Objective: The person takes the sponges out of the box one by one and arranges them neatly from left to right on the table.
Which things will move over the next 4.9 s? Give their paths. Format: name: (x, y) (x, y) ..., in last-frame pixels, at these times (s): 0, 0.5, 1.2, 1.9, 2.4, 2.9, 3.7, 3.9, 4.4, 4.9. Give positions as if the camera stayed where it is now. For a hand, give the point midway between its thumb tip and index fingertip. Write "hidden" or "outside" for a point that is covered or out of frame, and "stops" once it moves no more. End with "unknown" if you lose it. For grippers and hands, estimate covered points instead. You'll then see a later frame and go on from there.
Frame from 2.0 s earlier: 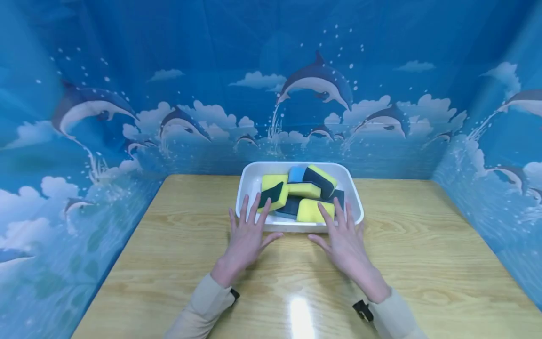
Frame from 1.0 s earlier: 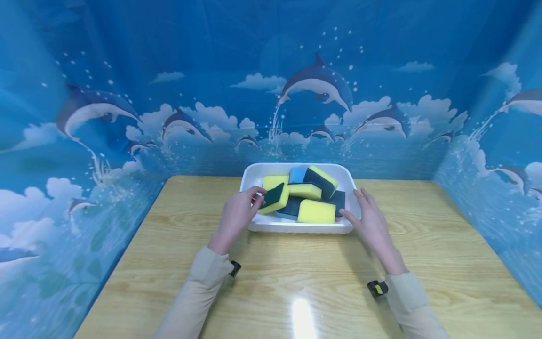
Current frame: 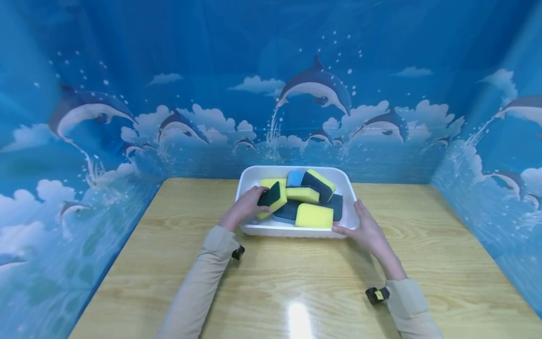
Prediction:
yellow sponge with dark green pad: (272, 199) (269, 192) (230, 220) (234, 253) (237, 254) (234, 251) (231, 253) (231, 254) (224, 252) (224, 252)
left hand: (270, 199) (266, 194) (227, 209) (236, 243) (241, 243) (239, 240) (234, 237) (233, 237) (239, 228) (283, 208)

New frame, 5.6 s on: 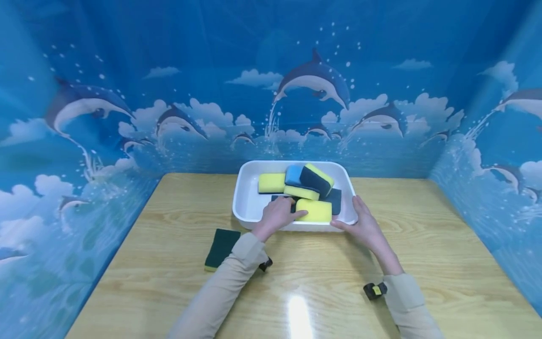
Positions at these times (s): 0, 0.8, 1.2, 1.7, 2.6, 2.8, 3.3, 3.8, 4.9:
yellow sponge with dark blue pad: (314, 211) (312, 208) (301, 199) (275, 221) (264, 252) (264, 252) (261, 252) (247, 251) (243, 252)
left hand: (299, 210) (302, 201) (292, 193) (276, 221) (267, 262) (267, 267) (265, 262) (251, 259) (262, 212)

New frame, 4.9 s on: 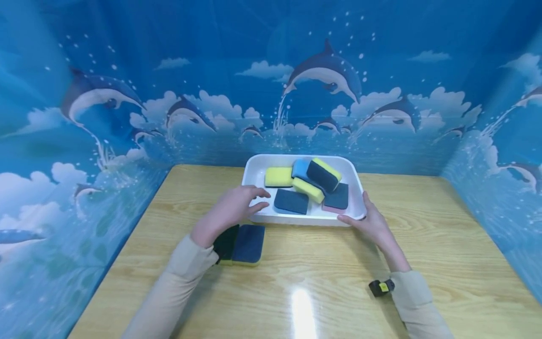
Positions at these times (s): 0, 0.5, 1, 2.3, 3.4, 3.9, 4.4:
blue sponge with dark blue pad: (291, 202) (291, 202) (292, 202) (294, 201) (295, 250) (296, 254) (283, 248)
left hand: (269, 206) (284, 196) (286, 200) (288, 203) (297, 258) (299, 272) (292, 261)

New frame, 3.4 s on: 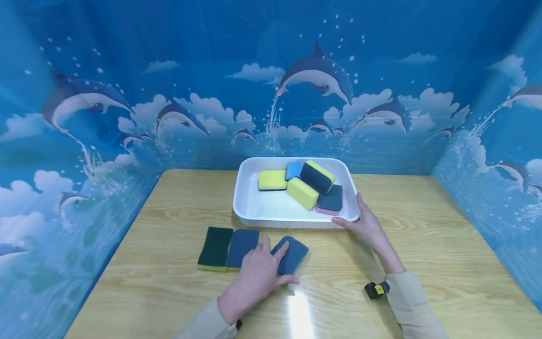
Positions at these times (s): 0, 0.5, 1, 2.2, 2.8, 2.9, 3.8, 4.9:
blue sponge with dark blue pad: (290, 255) (291, 259) (278, 253) (263, 247) (256, 250) stops
yellow sponge with dark blue pad: (302, 193) (302, 193) (302, 193) (302, 193) (302, 193) (303, 191) (296, 189) (309, 231)
left hand: (292, 262) (295, 275) (287, 265) (279, 251) (310, 206) (310, 202) (309, 195) (307, 252)

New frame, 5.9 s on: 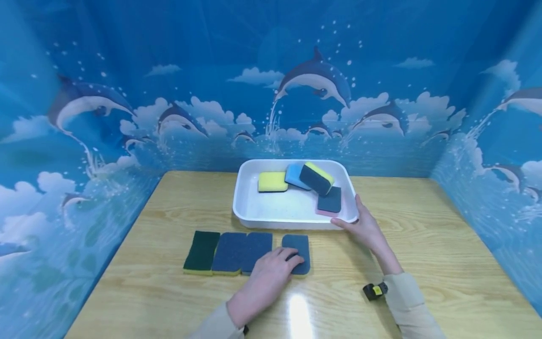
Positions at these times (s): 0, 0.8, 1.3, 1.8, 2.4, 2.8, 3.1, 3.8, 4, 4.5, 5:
yellow sponge with dark blue pad: (296, 254) (286, 252) stops
yellow sponge with dark blue pad: (317, 178) (317, 178) (317, 178) (317, 178) (316, 179) (321, 182) (330, 199) (327, 250) (326, 252) (319, 253) (312, 253)
left hand: (299, 269) (290, 264) (245, 203) stops

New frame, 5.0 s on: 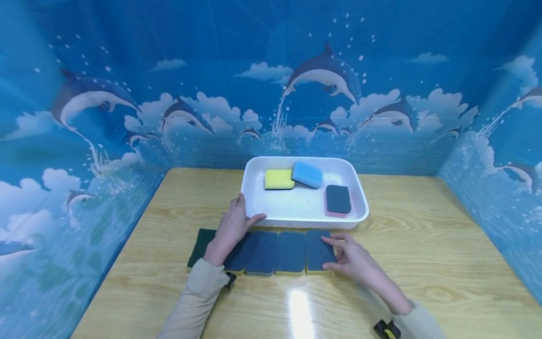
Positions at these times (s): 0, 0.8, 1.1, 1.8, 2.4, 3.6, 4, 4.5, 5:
pink sponge with dark blue pad: (338, 201) (338, 201) (336, 199) (335, 197) (345, 199) (348, 248) (345, 249) (337, 251) (338, 252)
right hand: (322, 252) (333, 217) (332, 198) (332, 197) (343, 201) (347, 251) (343, 253) (337, 255) (335, 220)

